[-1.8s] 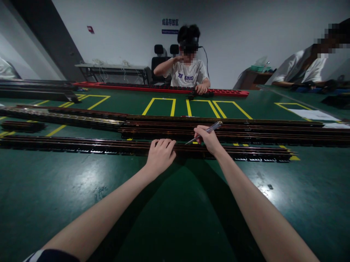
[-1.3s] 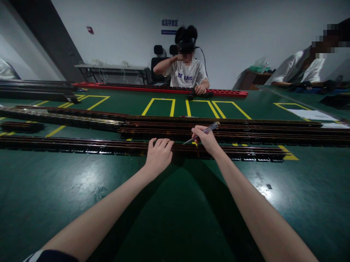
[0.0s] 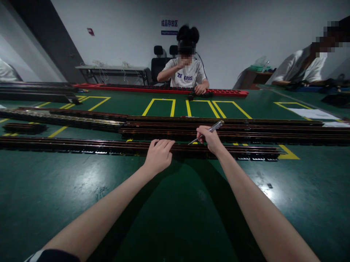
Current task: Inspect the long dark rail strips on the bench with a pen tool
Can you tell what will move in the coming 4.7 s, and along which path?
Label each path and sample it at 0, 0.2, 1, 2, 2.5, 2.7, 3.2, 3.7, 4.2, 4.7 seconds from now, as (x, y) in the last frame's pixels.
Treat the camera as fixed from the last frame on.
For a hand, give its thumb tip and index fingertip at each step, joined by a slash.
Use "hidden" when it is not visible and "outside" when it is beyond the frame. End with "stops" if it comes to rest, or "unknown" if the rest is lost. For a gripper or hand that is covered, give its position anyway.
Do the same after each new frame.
long dark rail strip: (140, 149) (140, 149) (140, 149) (131, 148) (129, 148) stops

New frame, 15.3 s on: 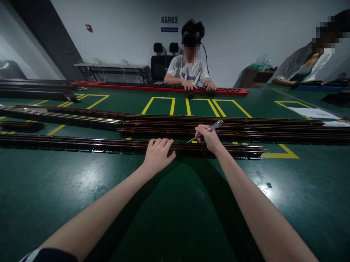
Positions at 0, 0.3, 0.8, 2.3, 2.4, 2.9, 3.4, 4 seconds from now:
long dark rail strip: (126, 147) (125, 148) (124, 148) (111, 146) stops
silver pen tool: (206, 131) (208, 130) (213, 130) (204, 133) (204, 133) (204, 132) (209, 131) (214, 130)
right hand: (194, 128)/(197, 137) (197, 128)/(200, 136) (202, 128)/(205, 136) (190, 128)/(195, 137) (190, 128)/(195, 137) (192, 128)/(196, 137) (198, 128)/(201, 137) (204, 128)/(206, 136)

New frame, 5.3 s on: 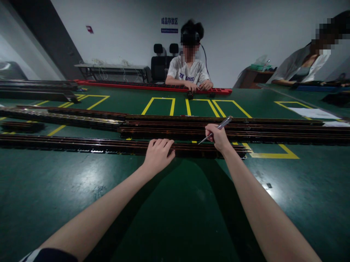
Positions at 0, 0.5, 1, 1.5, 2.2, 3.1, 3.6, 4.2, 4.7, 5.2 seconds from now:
silver pen tool: (215, 130) (216, 130) (216, 130) (216, 130) (218, 131) (227, 134) (228, 136) (233, 133) stops
left hand: (174, 149)/(173, 142) (174, 149)/(174, 143) (174, 149)/(174, 143) (174, 150)/(175, 142) (200, 152)/(193, 142) stops
right hand: (204, 127)/(209, 135) (204, 126)/(209, 135) (204, 127)/(209, 136) (204, 127)/(209, 136) (204, 128)/(209, 136) (213, 129)/(218, 139) (214, 130)/(219, 139) (219, 128)/(223, 138) stops

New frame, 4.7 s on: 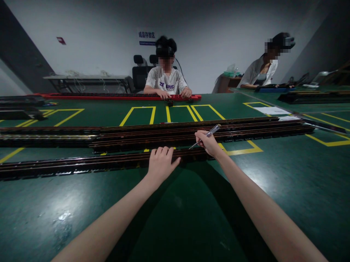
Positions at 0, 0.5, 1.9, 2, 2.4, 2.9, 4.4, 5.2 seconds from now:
silver pen tool: (206, 136) (206, 136) (206, 136) (206, 137) (212, 136) (216, 135) (214, 136) (217, 135)
left hand: (179, 156)/(173, 150) (179, 156)/(173, 150) (179, 157)/(172, 149) (179, 157)/(172, 150) (179, 157)/(173, 150) (180, 157)/(174, 150) (172, 156)/(177, 149) (178, 157)/(176, 149)
right hand: (193, 133)/(199, 141) (193, 132)/(199, 141) (193, 133)/(199, 141) (194, 133)/(199, 141) (199, 133)/(205, 140) (203, 132)/(210, 140) (201, 132)/(207, 140) (205, 133)/(211, 141)

